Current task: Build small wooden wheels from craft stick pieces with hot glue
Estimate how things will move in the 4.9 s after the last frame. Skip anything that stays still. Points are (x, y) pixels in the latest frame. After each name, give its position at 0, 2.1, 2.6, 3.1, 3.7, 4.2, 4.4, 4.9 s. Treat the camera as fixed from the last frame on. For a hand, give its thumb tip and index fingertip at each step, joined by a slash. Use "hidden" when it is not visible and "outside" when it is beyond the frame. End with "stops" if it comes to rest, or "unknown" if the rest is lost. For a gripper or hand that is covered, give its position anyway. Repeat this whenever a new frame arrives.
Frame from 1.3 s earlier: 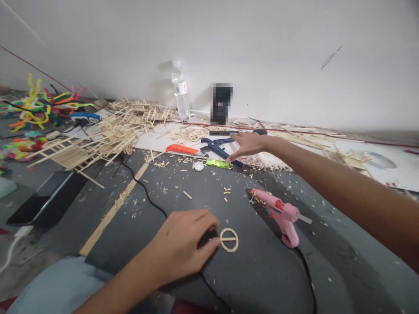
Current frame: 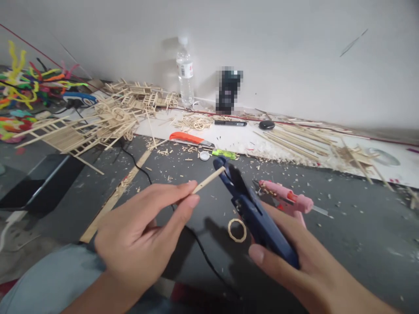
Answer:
blue-handled cutters: (252, 212) hidden (230, 134) (234, 142) stops
wooden spoke stick: (208, 180) hidden hidden (232, 176) (241, 219) (236, 232) (237, 230) (237, 234)

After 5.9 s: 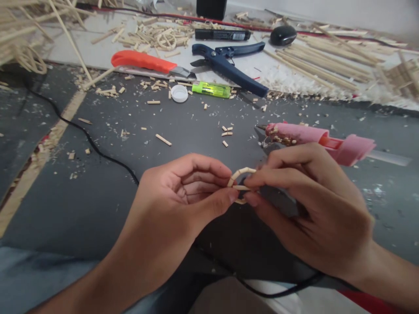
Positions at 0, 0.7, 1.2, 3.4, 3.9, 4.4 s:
small wooden ring: (244, 186) (244, 187) (246, 185) (230, 176) stops
wooden spoke stick: (242, 188) (244, 189) (244, 185) (207, 166) (211, 152) (212, 159)
pink hot glue gun: (318, 144) (318, 144) (318, 144) (327, 124) (321, 150) (316, 174)
left hand: (246, 190)/(232, 177) (243, 199)/(234, 178) (244, 190)/(234, 175) (200, 162)/(196, 172) (203, 153)/(204, 160) (203, 159)/(207, 163)
right hand: (254, 189)/(250, 184) (243, 194)/(249, 195) (242, 187)/(249, 194) (292, 134)/(273, 126) unknown

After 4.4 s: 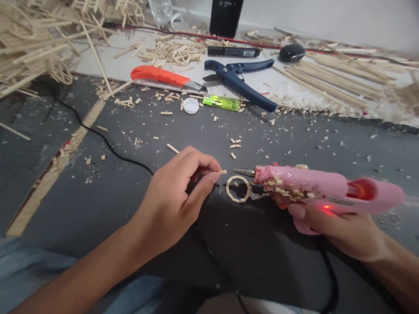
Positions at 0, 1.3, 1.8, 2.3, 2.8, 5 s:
wooden spoke stick: (221, 172) (224, 176) (223, 174) (215, 155) (217, 160) (239, 182)
pink hot glue gun: (325, 194) (317, 197) (314, 198) (314, 201) (315, 206) (318, 162)
left hand: (212, 172)/(216, 176) (219, 176)/(220, 179) (218, 174)/(218, 177) (213, 151)/(218, 160) (214, 156)/(207, 179) (232, 183)/(234, 188)
right hand: (279, 199)/(266, 194) (285, 209)/(280, 213) (283, 207)/(265, 189) unknown

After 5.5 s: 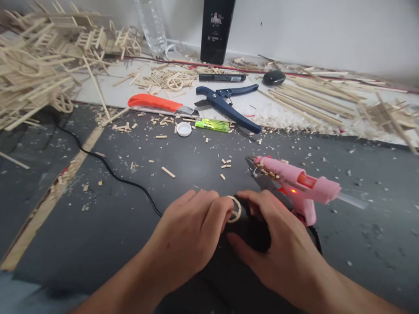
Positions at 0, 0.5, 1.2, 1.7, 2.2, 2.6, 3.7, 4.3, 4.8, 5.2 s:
small wooden ring: (232, 209) (231, 224) (233, 226) (232, 227) (232, 226) (232, 226) (233, 226) (232, 226) (235, 227) (238, 230)
wooden spoke stick: (234, 214) (247, 251) (232, 231) (235, 235) (235, 235) (236, 234) (238, 228) (236, 225) (235, 227) (238, 229)
left hand: (225, 209)/(230, 212) (230, 244)/(239, 234) (223, 229)/(229, 229) (228, 234)/(232, 232) (230, 234)/(233, 232) (229, 234)/(231, 233) (231, 231)/(228, 234) (226, 228)/(225, 232) unknown
right hand: (243, 234)/(241, 211) (238, 229)/(234, 215) (233, 235)/(232, 218) (234, 233)/(231, 217) (234, 234)/(232, 217) (233, 235)/(231, 218) (234, 235)/(231, 218) (235, 235)/(231, 218) (237, 237)/(237, 217) (239, 238)/(242, 219)

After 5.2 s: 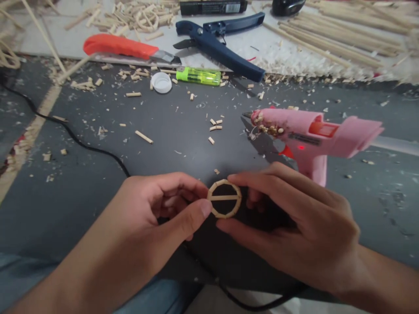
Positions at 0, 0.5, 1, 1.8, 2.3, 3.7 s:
small wooden ring: (224, 199) (224, 198) (223, 195) (224, 197) (218, 183) (224, 205)
wooden spoke stick: (224, 198) (224, 198) (223, 196) (224, 197) (218, 183) (224, 205)
left hand: (216, 202)/(216, 202) (214, 199)/(214, 204) (210, 196)/(211, 203) (214, 200)/(213, 203) (213, 196)/(214, 195) (168, 171)/(161, 178)
right hand: (225, 208)/(229, 186) (224, 216)/(230, 180) (234, 196)/(235, 208) (234, 202)/(239, 211) (235, 201)/(237, 206) (227, 208)/(234, 223)

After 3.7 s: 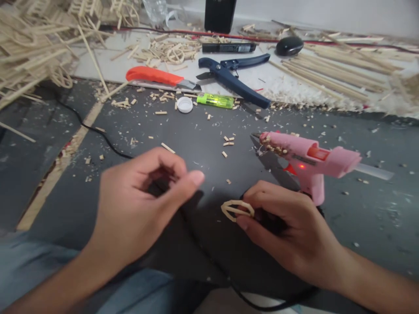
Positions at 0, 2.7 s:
small wooden ring: (237, 210) (222, 198)
wooden spoke stick: (237, 210) (222, 198)
short wooden stick piece: (168, 148) (184, 158)
left hand: (192, 179)/(188, 184) (176, 159)/(180, 166)
right hand: (240, 213)/(245, 227) (230, 37)/(231, 31)

